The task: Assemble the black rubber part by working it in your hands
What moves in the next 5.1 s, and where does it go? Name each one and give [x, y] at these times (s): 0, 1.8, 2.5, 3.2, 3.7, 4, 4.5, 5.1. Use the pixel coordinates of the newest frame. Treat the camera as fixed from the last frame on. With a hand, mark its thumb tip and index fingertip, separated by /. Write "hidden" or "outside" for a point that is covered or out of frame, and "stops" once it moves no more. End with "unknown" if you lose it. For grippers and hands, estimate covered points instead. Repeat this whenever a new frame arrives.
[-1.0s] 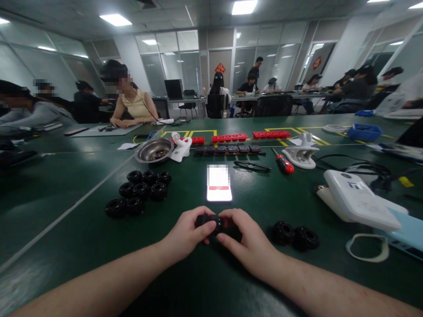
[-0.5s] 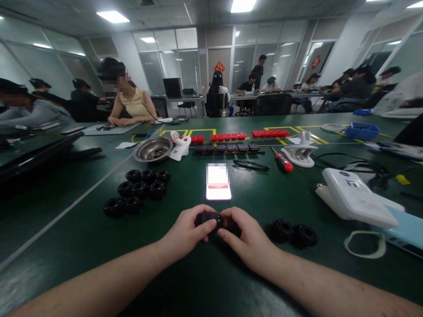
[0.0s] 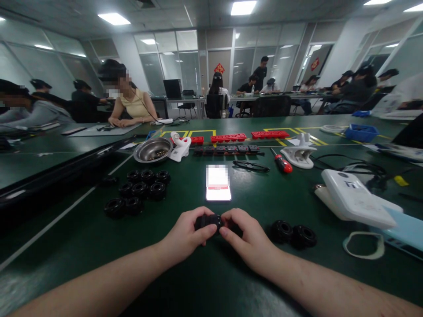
black rubber part: [210, 224] [211, 225] [212, 225] [212, 224] [210, 224] [219, 237] stops
white power bank: [357, 198] [332, 189] [306, 197] [313, 197] [323, 197] stops
left hand: [218, 225]/[217, 222] [219, 224]/[219, 222] [219, 225]/[221, 222] [219, 225]/[220, 222] [216, 225]/[218, 220] [226, 258]/[226, 228] [228, 253]/[227, 235] [226, 245]/[226, 226]
right hand: [221, 227]/[222, 227] [308, 173]/[319, 165] [289, 186]/[297, 174] [295, 189]/[302, 177] [259, 196]/[259, 177] [220, 244]/[220, 254] [226, 249]/[228, 242] [225, 244]/[225, 235]

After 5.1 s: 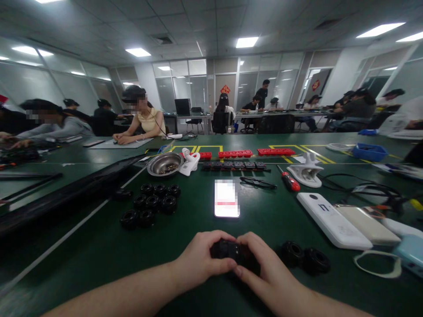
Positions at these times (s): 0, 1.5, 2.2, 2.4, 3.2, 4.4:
left hand: [237, 265]/[236, 244] [239, 268]/[237, 246] [239, 281]/[239, 245] [238, 270]/[237, 245] [237, 275]/[236, 243] [238, 275]/[236, 244]
right hand: [236, 263]/[235, 254] [237, 259]/[237, 260] [236, 254]/[245, 269] [235, 263]/[238, 257] [242, 249]/[247, 267] [236, 255]/[241, 262]

